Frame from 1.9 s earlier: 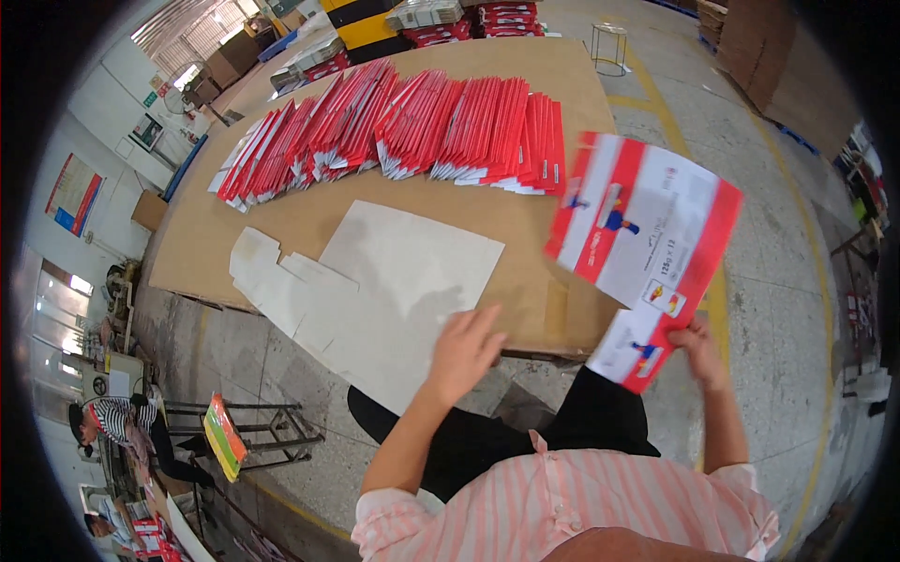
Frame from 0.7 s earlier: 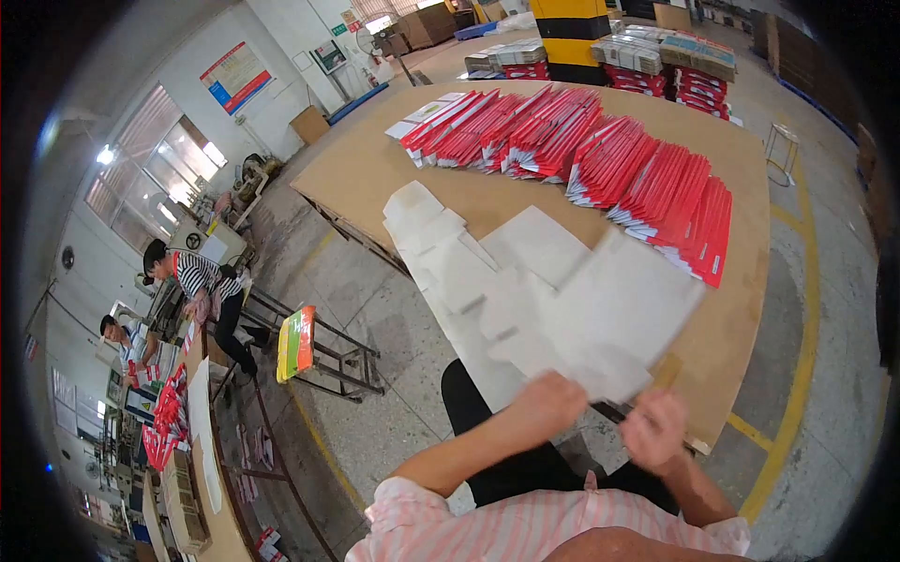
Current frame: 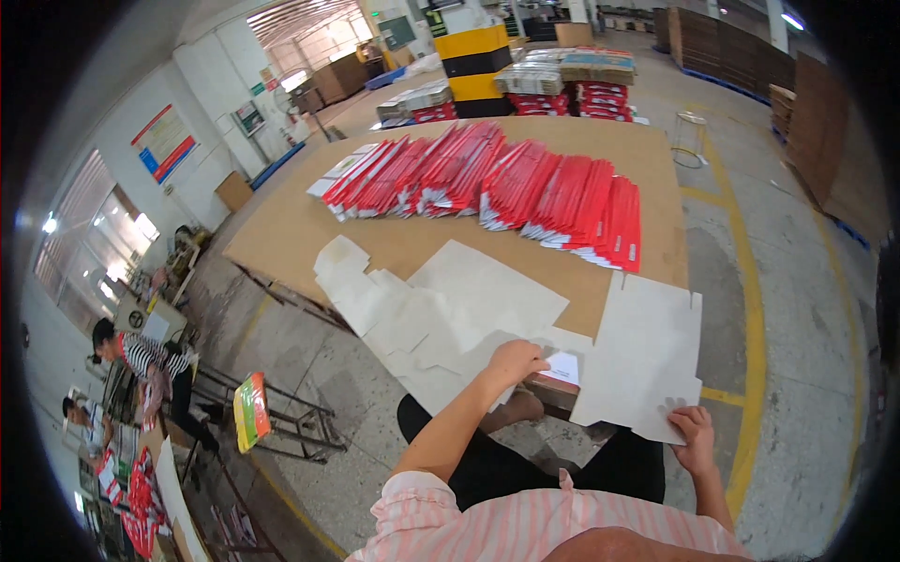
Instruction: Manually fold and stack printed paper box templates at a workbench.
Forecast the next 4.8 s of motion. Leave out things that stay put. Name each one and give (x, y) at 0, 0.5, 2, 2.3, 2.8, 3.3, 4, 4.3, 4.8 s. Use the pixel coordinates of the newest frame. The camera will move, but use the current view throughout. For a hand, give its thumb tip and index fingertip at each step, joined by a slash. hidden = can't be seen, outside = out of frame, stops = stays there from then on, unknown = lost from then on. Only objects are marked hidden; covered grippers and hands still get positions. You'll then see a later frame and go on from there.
red and white box template: (605, 358) (623, 339) (598, 332) (598, 336) (596, 339) (594, 337) (603, 333) (630, 364) (664, 326)
left hand: (543, 369)/(539, 366) (599, 384)/(600, 368) (498, 355)/(484, 341) (504, 368)/(495, 354) (463, 342)/(456, 328) (464, 336)/(469, 336) (537, 365)/(543, 345) (572, 385)/(577, 369) (522, 365)/(518, 339)
right hand: (677, 432)/(677, 419) (665, 401)/(679, 366) (615, 385)/(612, 359) (614, 388)/(610, 364) unknown

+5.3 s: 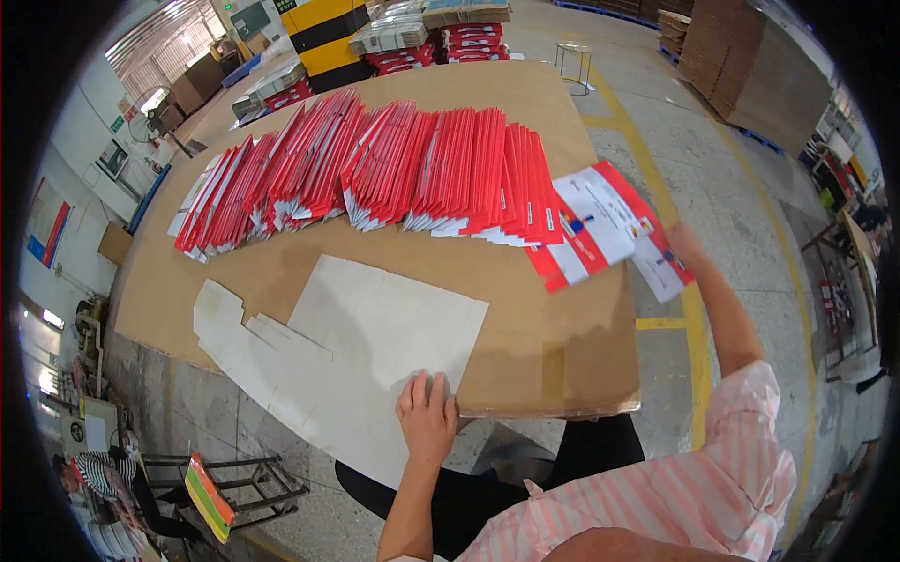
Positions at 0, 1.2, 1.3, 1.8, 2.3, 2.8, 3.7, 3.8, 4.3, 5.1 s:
red and white box template: (359, 354) (351, 362) (347, 373) (535, 392) (572, 335) (574, 331) (558, 320) (553, 332) (553, 342) (539, 347)
left hand: (449, 402)/(440, 378) (386, 466)/(384, 448) (369, 461)/(367, 445) (425, 445)/(425, 422) (498, 397)/(495, 390) (462, 378)/(455, 359) (503, 367)/(498, 347) (487, 366)/(485, 344) (439, 400)/(436, 386) (393, 399)/(390, 404)
right hand: (665, 229)/(670, 238) (547, 341)/(544, 330) (542, 393)/(534, 378) (624, 423)/(618, 414) (609, 383)/(617, 351) (621, 379)/(660, 345) (567, 387)/(571, 358) (558, 391)/(556, 362) (572, 387)/(566, 364) (582, 386)/(568, 362)

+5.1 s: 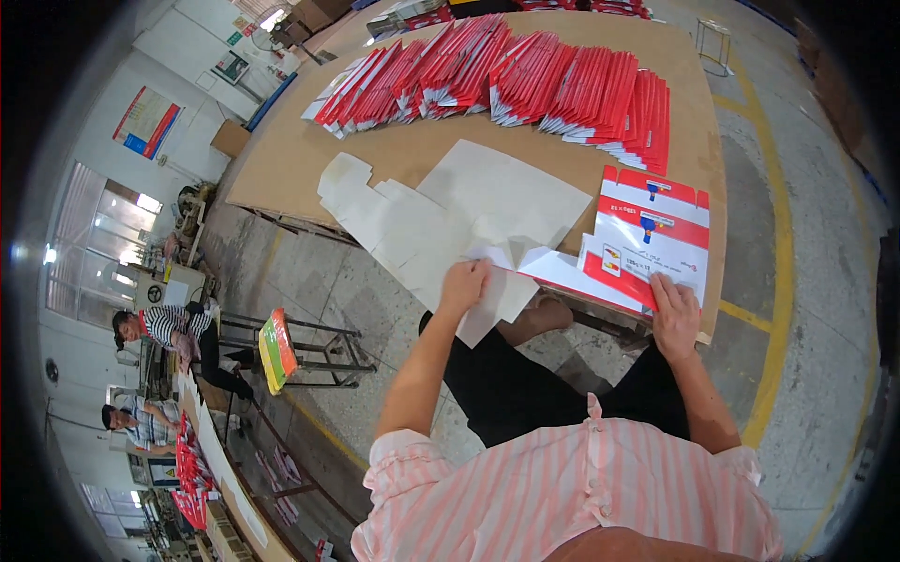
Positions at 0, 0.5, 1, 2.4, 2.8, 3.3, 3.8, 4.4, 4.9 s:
red and white box template: (633, 246) (636, 244) (640, 246) (672, 160) hidden hidden hidden hidden hidden
red and white box template: (457, 225) (457, 225) (457, 225) (474, 222) (440, 221) (580, 279) (623, 257) (657, 264) (652, 256)
left hand: (491, 271)/(487, 278) (555, 295)/(556, 267) (567, 283)/(574, 258) (481, 349)/(482, 302) (425, 283)/(425, 264) (538, 308)/(538, 290) (620, 297)/(616, 284) (579, 282)/(585, 263) (627, 349)/(637, 324)
right hand: (662, 307)/(656, 276) (635, 315)/(642, 285) (631, 314)/(640, 284) (666, 142)/(669, 140) (668, 209)/(666, 189) (703, 325)/(705, 328) (717, 331)/(724, 297) (731, 332)/(760, 313) (668, 308)/(666, 274)

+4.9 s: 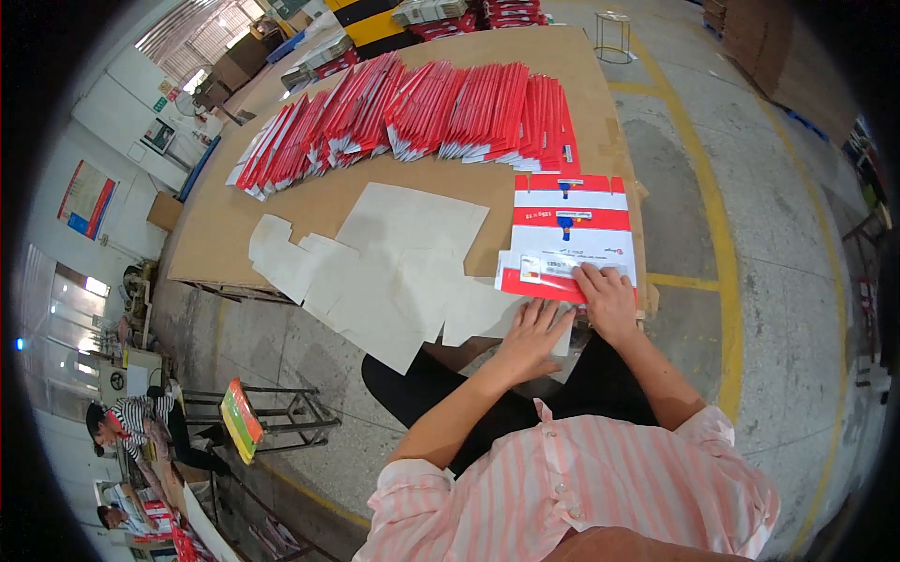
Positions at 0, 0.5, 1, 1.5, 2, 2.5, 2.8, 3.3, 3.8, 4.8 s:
red and white box template: (560, 250) (561, 245) (566, 245) (562, 249) (562, 245) (565, 247) (575, 248) (620, 226) (583, 137) hidden
left hand: (564, 344)/(567, 318) (493, 279)/(481, 261) (468, 323)/(461, 289) (426, 288)/(417, 274) (474, 291)/(469, 278) (508, 299)/(506, 274) (522, 280)/(525, 261) (451, 319)/(440, 289) (413, 385)/(397, 335) (409, 377)/(404, 349)
right hand: (595, 294)/(584, 263) (600, 297)/(586, 267) (603, 298)/(591, 270) (607, 299)/(591, 269) (585, 309)/(584, 275) (573, 317)/(577, 281) (565, 345)/(565, 323) (689, 295)/(682, 276) (595, 141)/(592, 130) (517, 116)/(526, 123)

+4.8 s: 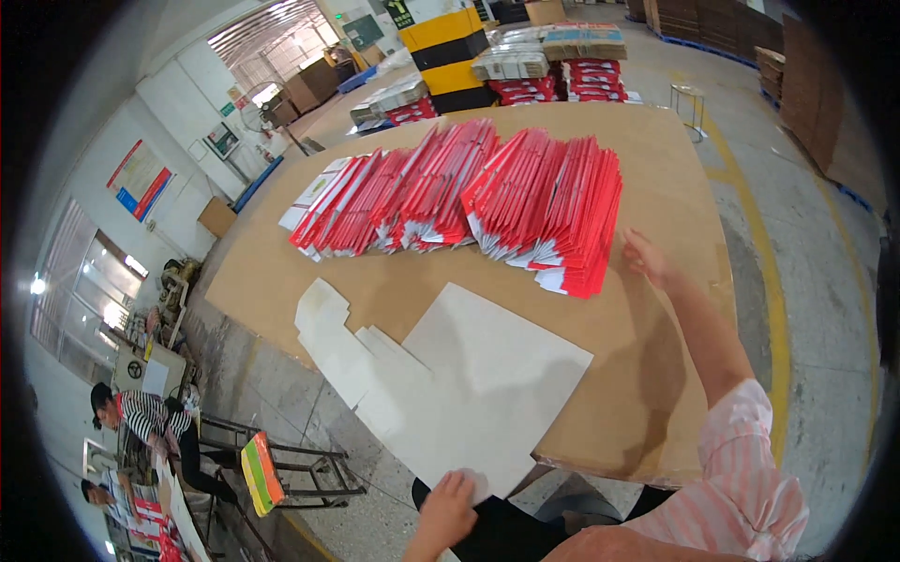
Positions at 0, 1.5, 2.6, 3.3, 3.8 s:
red and white box template: (457, 386) (652, 377) (643, 378) (658, 394) (653, 395)
left hand: (465, 511)/(464, 483) (627, 433)/(636, 417) (620, 433)/(616, 409) (535, 473)/(540, 442) (492, 429)/(478, 422)
right hand: (623, 232)/(624, 234) (692, 424)/(710, 393) (674, 444)/(676, 419) (677, 449)/(678, 427) (675, 452)/(677, 429)

